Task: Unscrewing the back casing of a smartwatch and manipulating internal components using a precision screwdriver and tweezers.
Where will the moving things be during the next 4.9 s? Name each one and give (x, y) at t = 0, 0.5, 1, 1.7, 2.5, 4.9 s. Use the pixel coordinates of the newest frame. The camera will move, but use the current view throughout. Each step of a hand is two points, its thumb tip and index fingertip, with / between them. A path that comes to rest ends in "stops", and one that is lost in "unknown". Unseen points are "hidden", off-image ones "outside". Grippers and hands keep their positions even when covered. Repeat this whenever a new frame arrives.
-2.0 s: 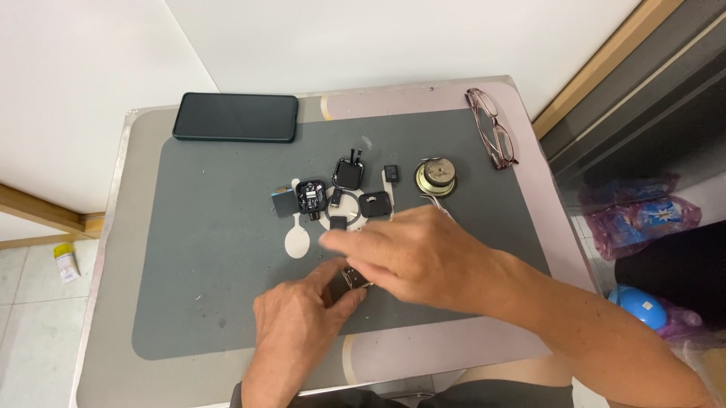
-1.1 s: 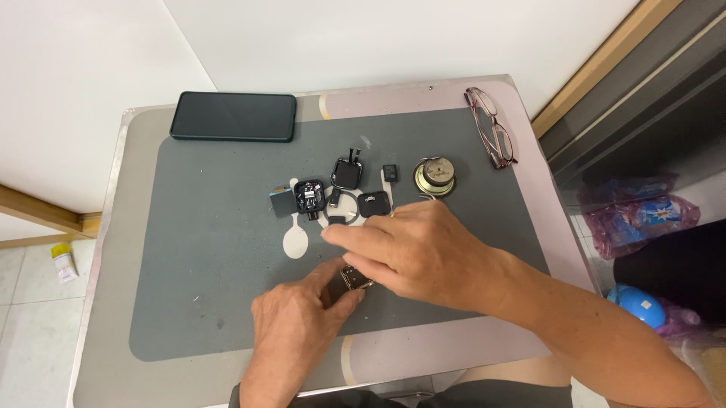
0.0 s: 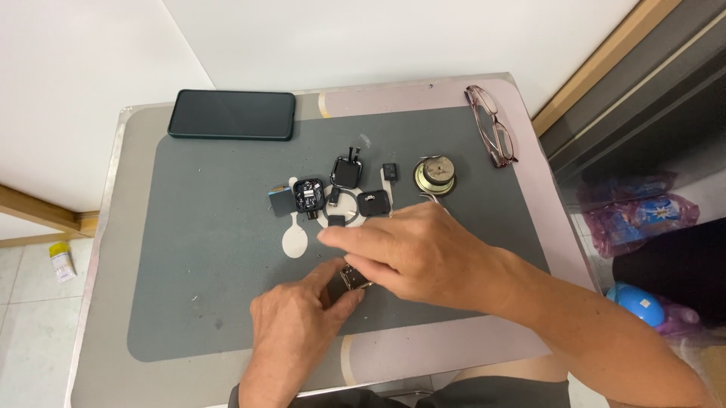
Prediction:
left hand: (355, 293)/(344, 260) (355, 292)/(344, 262) (354, 291)/(336, 283) (353, 292)/(341, 271) (356, 291)/(341, 266) (347, 302)/(349, 295)
right hand: (353, 244)/(329, 238) (362, 247)/(324, 241) (361, 255)/(320, 253) (362, 252)/(320, 249) (338, 251)/(328, 233) unknown

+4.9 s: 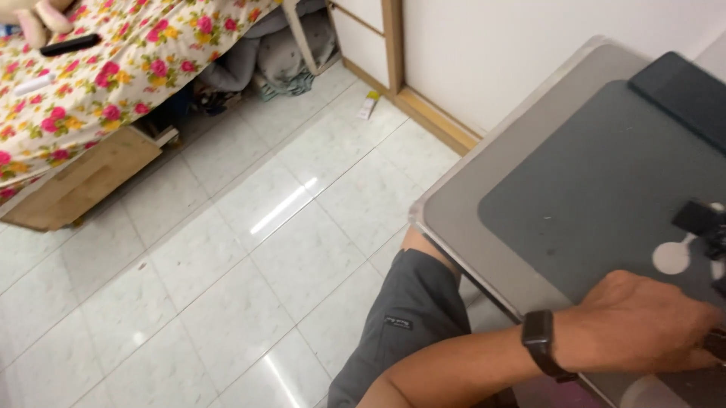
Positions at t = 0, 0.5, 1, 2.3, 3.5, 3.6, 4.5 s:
gold-rimmed smartwatch casing: (716, 345) outside outside (718, 341) (706, 334) stops
left hand: (710, 353)/(686, 345) (717, 357)/(680, 345) outside/(686, 350) (700, 351)/(701, 315) (694, 349)/(694, 310) (698, 349)/(689, 314) (703, 350)/(695, 314)

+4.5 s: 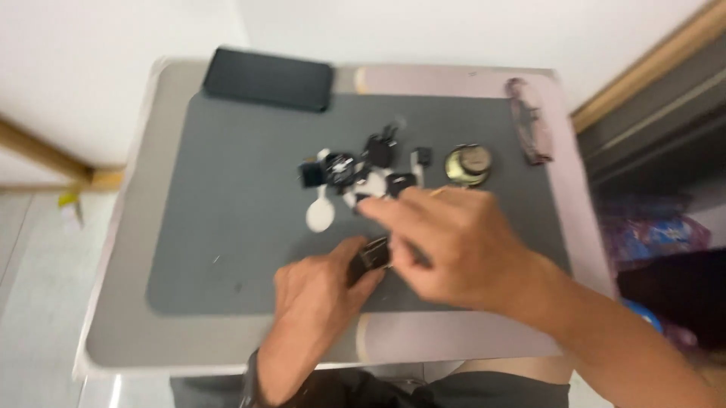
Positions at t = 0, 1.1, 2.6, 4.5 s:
black precision screwdriver: hidden (388, 236) (541, 152) (495, 222)
left hand: (376, 273)/(363, 245) (372, 272)/(358, 255) (375, 287)/(358, 248) unknown
right hand: (408, 222)/(368, 211) (393, 239)/(348, 206) (519, 148)/(553, 76) (469, 230)/(451, 177)

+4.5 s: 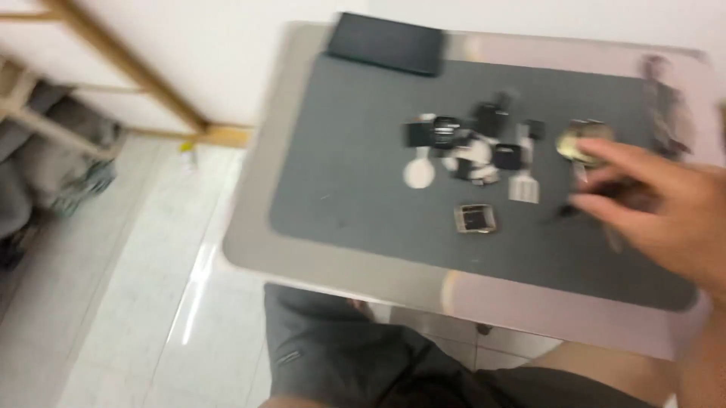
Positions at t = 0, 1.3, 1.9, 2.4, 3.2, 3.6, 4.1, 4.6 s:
black precision screwdriver: (607, 196) (534, 164) (703, 100) outside outside (613, 152) (526, 191) (520, 190)
right hand: (573, 202)/(564, 144) (508, 153)/(541, 122) outside outside outside (583, 130)/(614, 92) (494, 178)/(491, 163) (491, 176)/(488, 160)

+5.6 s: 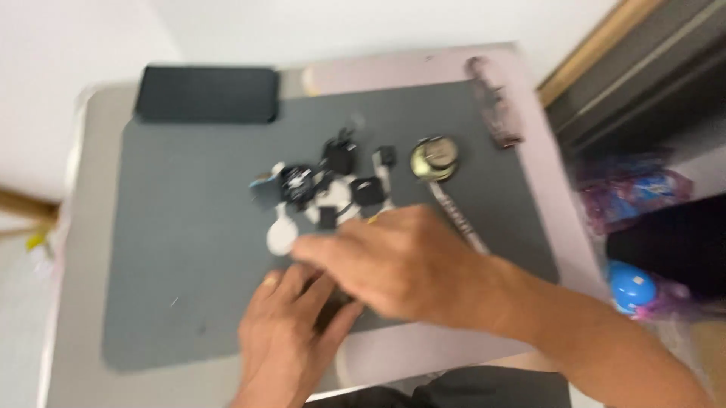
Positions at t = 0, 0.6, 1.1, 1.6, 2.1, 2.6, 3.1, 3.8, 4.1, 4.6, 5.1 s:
black precision screwdriver: hidden hidden hidden hidden (291, 252) hidden hidden hidden (362, 270) (398, 236) (410, 238)
gold-rimmed smartwatch casing: hidden hidden hidden hidden hidden hidden hidden (358, 277) (367, 284) (392, 264) (393, 259)
left hand: (356, 295)/(336, 284) (344, 305)/(320, 293) (343, 297)/(326, 285) (343, 282)/(332, 271) (335, 277)/(327, 266) (350, 286)/(335, 273) (345, 280)/(331, 284) (354, 295)/(328, 284) (358, 302)/(334, 290) (386, 283)/(360, 265) (391, 278)/(376, 249)
right hand: (326, 249)/(299, 252) (343, 263)/(289, 269) (341, 249)/(295, 260) (318, 260)/(286, 254) (280, 307)/(275, 261) (340, 238)/(296, 230) (371, 233)/(322, 220) (344, 260)/(312, 248) (359, 268)/(345, 263) (384, 250)/(384, 238) (403, 243)/(372, 219)

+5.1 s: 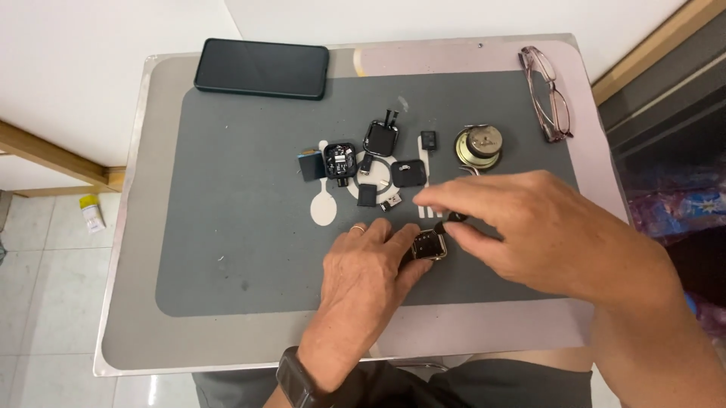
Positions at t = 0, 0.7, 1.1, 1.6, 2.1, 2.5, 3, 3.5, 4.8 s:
right hand: (449, 222)/(419, 197) (450, 224)/(423, 203) (452, 230)/(423, 202) (444, 219)/(422, 191) (439, 221)/(408, 200) (435, 213)/(416, 195) (442, 217)/(416, 191) (443, 231)/(410, 199) (452, 231)/(426, 201)

